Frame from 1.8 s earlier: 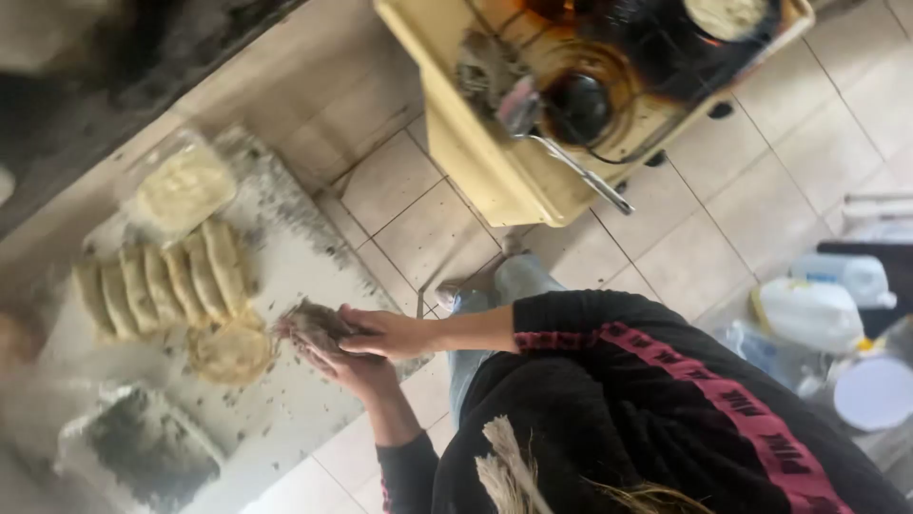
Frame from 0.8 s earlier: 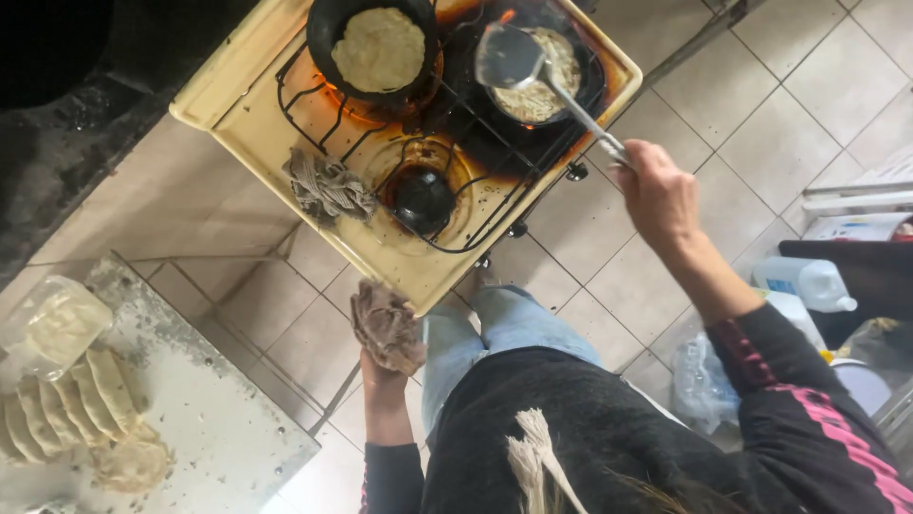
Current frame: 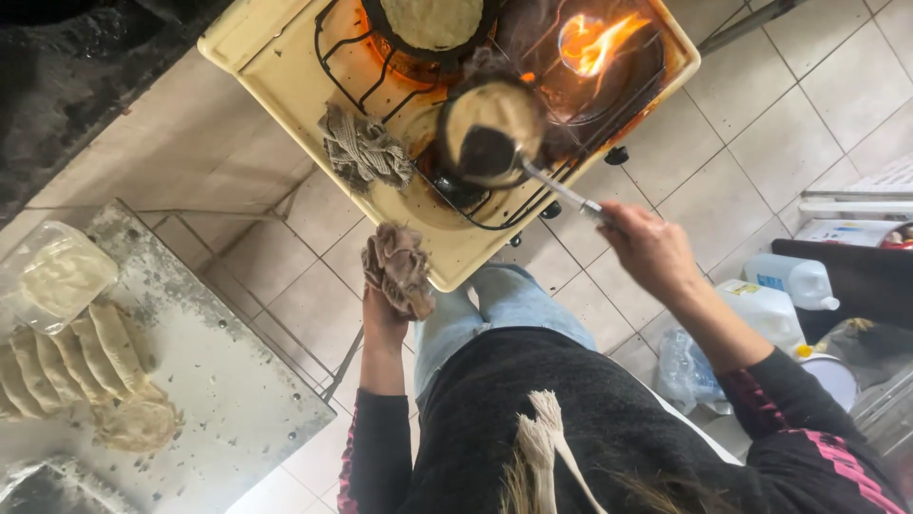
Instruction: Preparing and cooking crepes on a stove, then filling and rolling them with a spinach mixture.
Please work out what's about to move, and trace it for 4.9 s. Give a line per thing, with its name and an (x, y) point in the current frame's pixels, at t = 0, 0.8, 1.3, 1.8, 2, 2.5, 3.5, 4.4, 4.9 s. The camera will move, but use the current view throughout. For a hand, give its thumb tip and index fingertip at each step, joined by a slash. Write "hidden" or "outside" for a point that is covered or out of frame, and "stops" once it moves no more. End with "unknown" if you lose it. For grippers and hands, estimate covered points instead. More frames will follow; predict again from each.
brown cloth: (398, 270) (420, 218) (425, 219) (402, 312) (412, 313) (347, 307) (347, 200) (345, 222) (366, 274)
metal spatula: (532, 171) (548, 154) (539, 171) (451, 185) (293, 314) (272, 218) hidden (449, 8) (348, 102)
small flat black pan: (492, 131) (477, 164) stops
round crepe: (494, 126) (464, 161) (475, 160) (380, 193) (269, 322) (220, 389) stops
round crepe: (431, 16) (431, 16) (431, 16) (431, 16) (431, 16) (431, 16) hidden outside (289, 97)
left hand: (374, 258)/(389, 238) (405, 220)/(396, 203) (403, 220)/(414, 217) (366, 317)/(380, 292) (386, 312)/(392, 296) (322, 299)/(343, 281) (325, 193)/(334, 176) (323, 207)/(336, 187) (333, 280)/(354, 253)
right hand: (605, 224)/(608, 206) (608, 161)/(605, 133) (619, 168)/(602, 154) (536, 156)/(514, 142) (343, 285)/(332, 275) (343, 221)/(340, 200) unknown

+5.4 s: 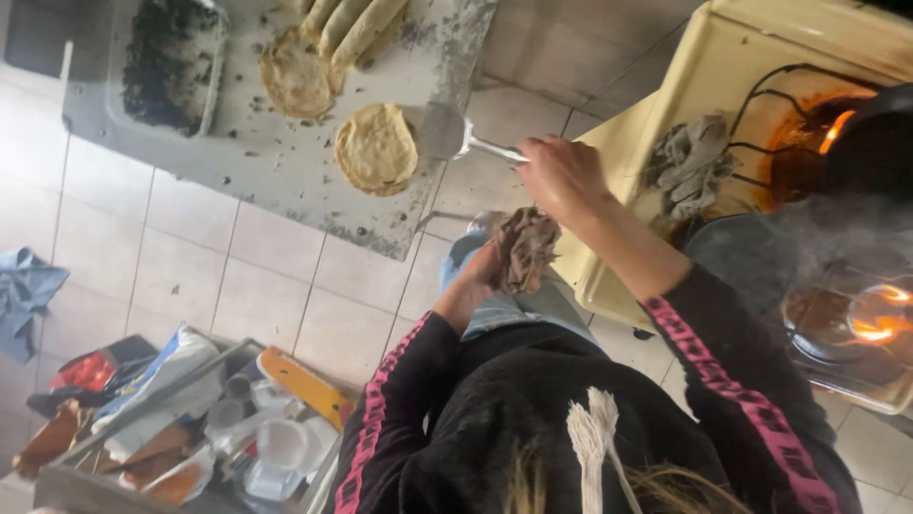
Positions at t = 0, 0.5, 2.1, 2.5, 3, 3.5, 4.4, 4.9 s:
brown cloth: (525, 248) (562, 173) (621, 114) (656, 146) (728, 138) (731, 40) (719, 102) (712, 97)
metal spatula: (478, 143) hidden hidden outside outside (906, 123) (893, 132) (891, 136)
larger black frying pan: (873, 160) (873, 160) (873, 160) (873, 160) (890, 143) (853, 126) (853, 121) (897, 112)
left hand: (515, 222)/(539, 219) (544, 151)/(572, 151) (622, 88)/(640, 103) (675, 111)/(688, 133) (758, 95)/(762, 119) (730, 17)/(732, 21) (720, 117)/(730, 71) (681, 123)/(728, 73)
right hand: (527, 164)/(526, 149) outside unknown

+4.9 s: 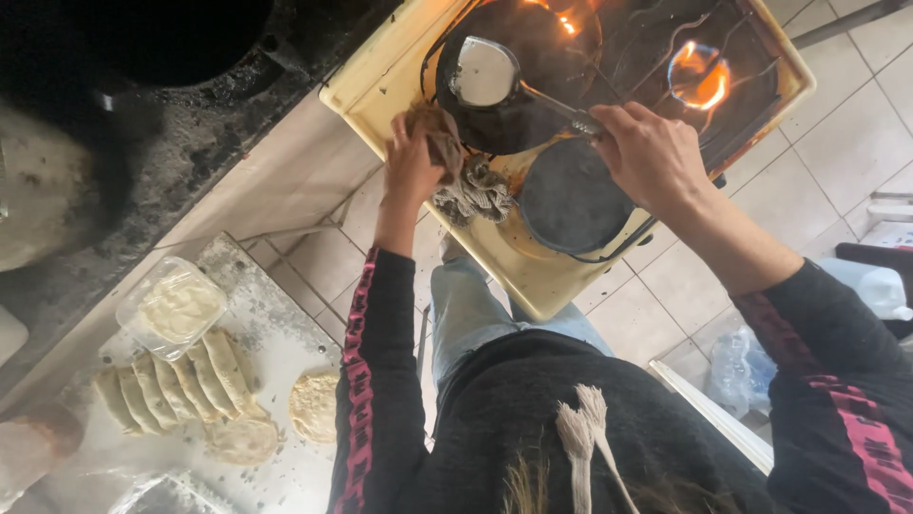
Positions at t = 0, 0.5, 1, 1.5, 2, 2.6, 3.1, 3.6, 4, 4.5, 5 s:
brown cloth: (434, 137) (394, 138) (408, 132) (420, 135) (419, 135) (416, 133) (405, 171) (458, 234) (493, 251) (546, 237) (510, 220)
metal spatula: (526, 90) (526, 92) (530, 92) (529, 93) (533, 95) (527, 93) (560, 74) (642, 152) (675, 186) (693, 202) (663, 211)
larger black frying pan: (506, 77) (506, 77) (506, 77) (506, 77) (506, 77) (497, 82) (474, 109) (555, 206) (628, 252) (777, 287) (677, 269)
left hand: (443, 169)/(419, 117) (391, 128)/(377, 132) (404, 123)/(390, 119) (439, 150)/(428, 125) (474, 139)/(433, 120) (453, 126)/(419, 113) (420, 148)/(399, 139) (475, 217)/(442, 202) (524, 246)/(483, 233) (585, 258)/(574, 250) (547, 242)/(534, 235)
right hand: (597, 141)/(596, 112) (596, 141)/(597, 111) (599, 141)/(599, 113) (600, 141)/(599, 113) (601, 143)/(601, 116) (596, 142)/(597, 114) (643, 147)/(645, 117) (727, 221)/(731, 197) (760, 263)/(767, 239) (773, 269)/(775, 253) (743, 286)/(745, 268)

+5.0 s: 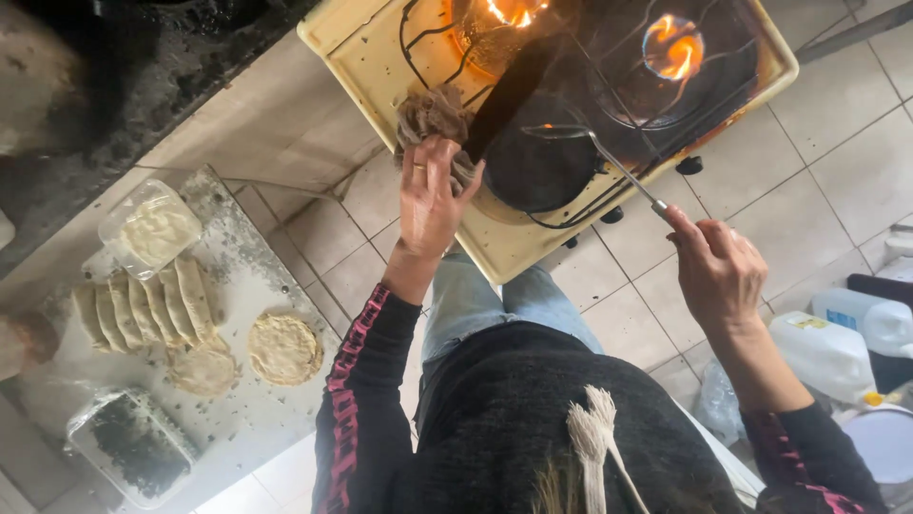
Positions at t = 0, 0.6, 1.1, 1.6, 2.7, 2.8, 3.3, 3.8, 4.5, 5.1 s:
brown cloth: (434, 126) (195, 138) (279, 165) (386, 200) outside outside outside outside outside outside
metal spatula: (599, 147) (422, 110) hidden hidden hidden hidden hidden hidden hidden hidden
larger black frying pan: (511, 94) (203, 37) (315, 55) (407, 83) outside outside outside outside outside outside
left hand: (475, 161)/(452, 140) (206, 111)/(153, 110) (269, 126)/(231, 124) (364, 168)/(319, 157) outside outside outside outside outside outside
right hand: (674, 232)/(672, 208) (470, 195)/(471, 176) (447, 177)/(436, 127) (524, 217)/(536, 156) outside outside outside outside outside outside

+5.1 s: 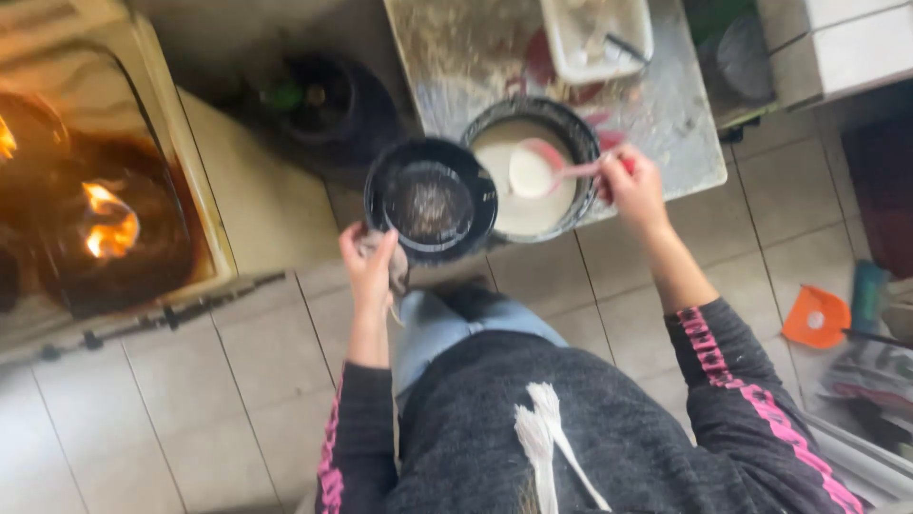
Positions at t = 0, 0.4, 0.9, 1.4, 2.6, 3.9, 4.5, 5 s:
brown cloth: (385, 260) (412, 249) (415, 255) (392, 255) (145, 337) (142, 339) (104, 350) (38, 368)
larger black frying pan: (431, 200) (463, 187) (469, 185) (440, 186) (122, 258) (65, 230) stops
red plastic ladle: (539, 168) (501, 145) (452, 166) (494, 168) (496, 229) (292, 284) (292, 284) hidden
left hand: (392, 236)/(364, 224) (419, 226)/(391, 212) (421, 235)/(399, 212) (404, 237)/(366, 213) (112, 319)/(107, 320) (117, 326)/(128, 323) (76, 340)/(95, 334) (10, 380)/(16, 375)
right hand: (605, 159)/(601, 170) (578, 145)/(577, 157) (536, 174)/(536, 175) (604, 155)/(598, 167) (563, 205)/(572, 203) (396, 226)/(402, 223) (166, 333)/(171, 316) (51, 345)/(66, 330)

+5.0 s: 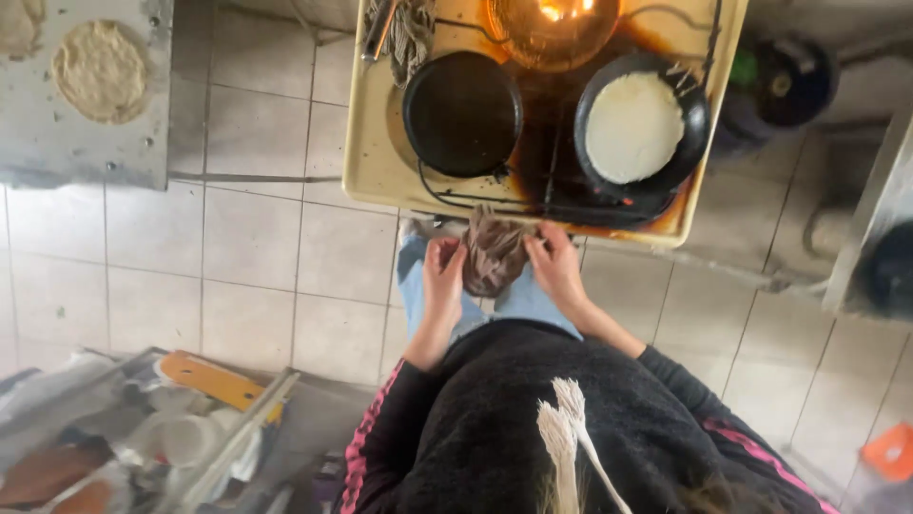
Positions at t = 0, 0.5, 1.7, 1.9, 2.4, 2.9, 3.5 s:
brown cloth: (494, 253) (489, 208) (407, 240) (411, 236) (412, 215) (437, 182) (440, 193)
left hand: (462, 251)/(459, 246) (465, 221)/(468, 219) (375, 195)/(388, 193) (392, 214)/(402, 209) (381, 207)/(383, 204) (416, 198)/(423, 194) (426, 194)/(426, 204)
right hand: (527, 240)/(534, 229) (524, 174)/(530, 164) (459, 257)/(456, 261) (470, 246)/(470, 244) (439, 234)/(442, 230) (430, 180)/(469, 184) (433, 189)/(465, 191)

